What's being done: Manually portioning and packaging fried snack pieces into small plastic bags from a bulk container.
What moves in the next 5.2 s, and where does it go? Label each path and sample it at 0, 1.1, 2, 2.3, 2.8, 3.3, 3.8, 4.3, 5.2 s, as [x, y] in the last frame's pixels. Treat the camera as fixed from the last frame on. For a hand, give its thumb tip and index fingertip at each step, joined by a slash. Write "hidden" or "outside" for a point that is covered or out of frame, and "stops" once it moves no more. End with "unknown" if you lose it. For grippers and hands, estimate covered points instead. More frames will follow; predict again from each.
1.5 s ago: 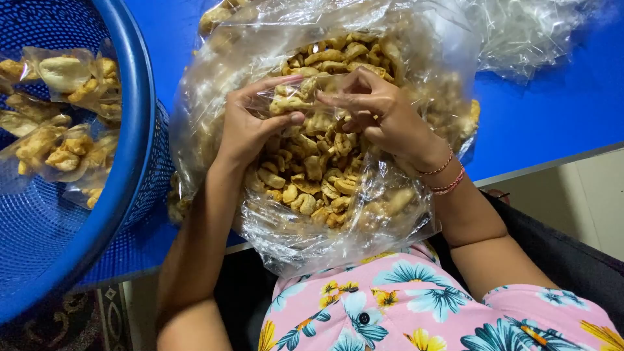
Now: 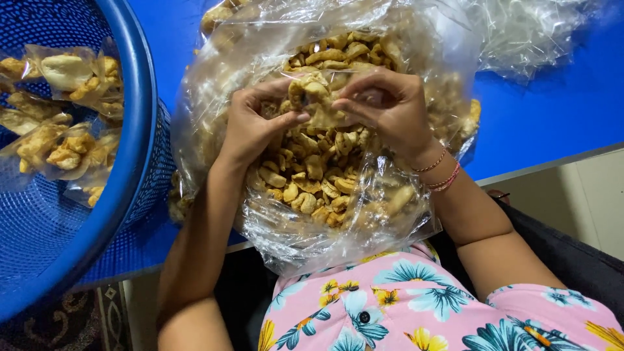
small clear bag of fried snacks: [312, 94] [287, 92] [284, 85] [294, 91] [256, 81] [266, 78] [266, 78] [289, 88] [262, 73]
fried snack piece: hidden hidden hidden hidden hidden hidden [338, 110] [322, 95] hidden
left hand: [308, 120]/[299, 82] [294, 106]/[289, 76] [283, 100]/[277, 66] [293, 115]/[289, 86] [238, 90]/[260, 48] [239, 81]/[256, 47] [263, 95]/[255, 46] [293, 111]/[282, 73] [259, 87]/[251, 49]
right hand: [333, 105]/[340, 95] [335, 107]/[330, 100] [394, 85]/[413, 64] [355, 105]/[371, 92] [330, 143]/[317, 102] [336, 123]/[334, 107] [340, 111]/[332, 98] [358, 107]/[349, 98] [337, 137]/[329, 118]

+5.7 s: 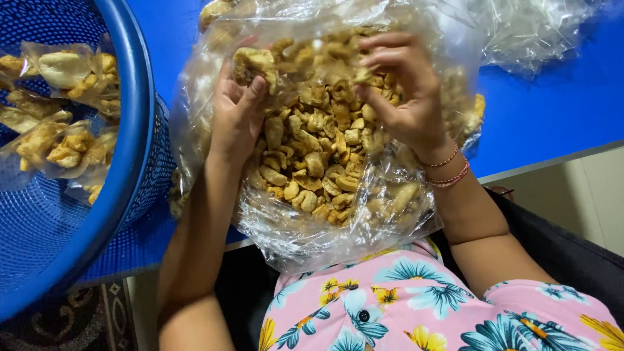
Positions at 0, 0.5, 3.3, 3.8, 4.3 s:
small clear bag of fried snacks: [263, 66] [304, 93] outside stops
fried snack piece: [363, 75] [339, 84] hidden hidden hidden
left hand: [264, 84]/[250, 46] [308, 118]/[301, 81] [269, 75]/[301, 79] [271, 74]/[302, 76] [273, 79]/[303, 82]
right hand: [358, 82]/[362, 65] [351, 93]/[362, 88] unknown

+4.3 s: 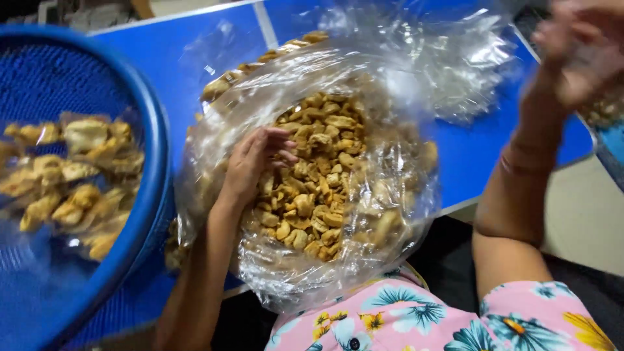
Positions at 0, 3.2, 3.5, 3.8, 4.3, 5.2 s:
small empty clear plastic bag: hidden hidden hidden hidden [454, 61] [446, 72]
left hand: [264, 133]/[287, 135] [317, 165]/[324, 151] [342, 63]/[356, 46] [388, 69]/outside [412, 78]/[423, 50] [460, 98]/[428, 81]

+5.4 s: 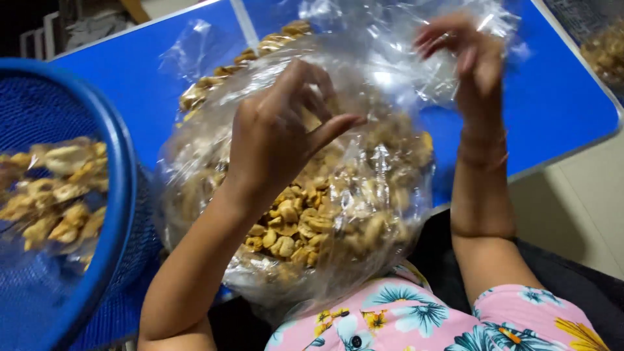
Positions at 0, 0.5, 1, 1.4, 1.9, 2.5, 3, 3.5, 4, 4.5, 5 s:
small empty clear plastic bag: [361, 83] [293, 132] [295, 133] [294, 131] [294, 135] [291, 138] [290, 137] [300, 131] [265, 102] [264, 118] [286, 115]
left hand: [359, 125]/[326, 96] [268, 155]/[275, 125] [256, 149]/[262, 125] [249, 138]/[251, 112] [279, 166]/[256, 164] [253, 144]/[258, 141] [247, 141]/[258, 138] [275, 154]/[272, 123] [216, 125]/[194, 111] [111, 150]/[187, 109] [267, 121]/[286, 91]
right hand: [468, 53]/[425, 37] [332, 150]/[329, 144] [344, 146]/[336, 130] [335, 139]/[330, 127] [332, 134]/[331, 131] [332, 137]/[328, 131] [331, 140]/[327, 132] [332, 121]/[335, 118] [330, 104]/[353, 63] [307, 124]/[315, 112] [300, 73]/[302, 77]

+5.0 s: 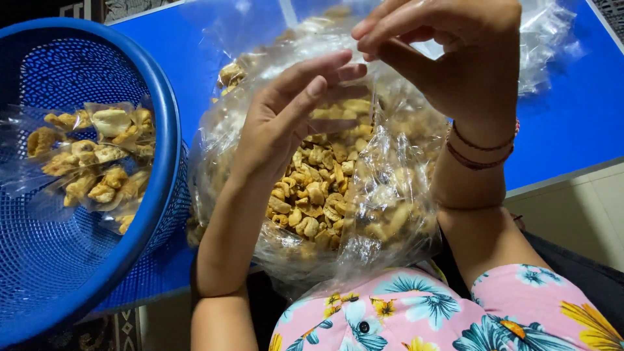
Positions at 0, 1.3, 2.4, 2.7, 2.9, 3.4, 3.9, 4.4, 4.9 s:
small empty clear plastic bag: [341, 83] [344, 127] [334, 154] [338, 152] [347, 142] [353, 139] [347, 137] [366, 160] [368, 161]
left hand: [324, 87]/[344, 59] [337, 157]/[313, 146] [345, 160]/[300, 147] [347, 158]/[305, 145] [330, 119]/[336, 111] [333, 128]/[340, 116] [330, 129]/[335, 115] [333, 146]/[337, 137] [339, 155]/[347, 136]
right hand: [362, 40]/[364, 44] [364, 121]/[341, 96] [341, 128]/[337, 120] [341, 124]/[339, 116] [346, 121]/[345, 112] [349, 127]/[347, 118] [352, 125]/[331, 71] [375, 141]/[369, 126] [373, 143]/[369, 126]

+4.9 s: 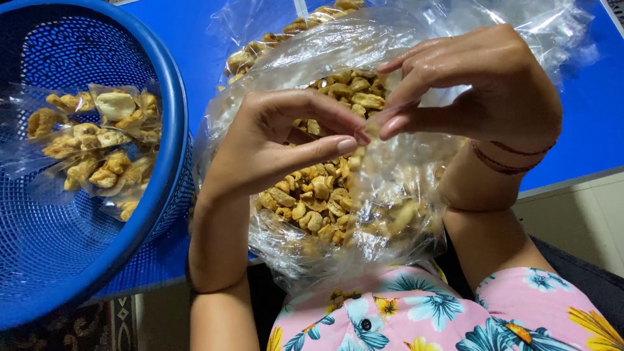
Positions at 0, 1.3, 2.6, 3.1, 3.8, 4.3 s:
small empty clear plastic bag: [384, 156] [370, 176] [380, 179] [381, 179] [382, 154] [365, 150]
left hand: [356, 149]/[364, 129] [371, 181]/[347, 167] [376, 176]/[366, 163] [382, 190]/[360, 169] [367, 153]/[334, 141] [373, 173]/[328, 112]
right hand: [391, 138]/[387, 121] [381, 138]/[362, 131] [381, 157]/[369, 144] [397, 157]/[373, 149] [394, 147]/[396, 77] [392, 143]/[404, 80]

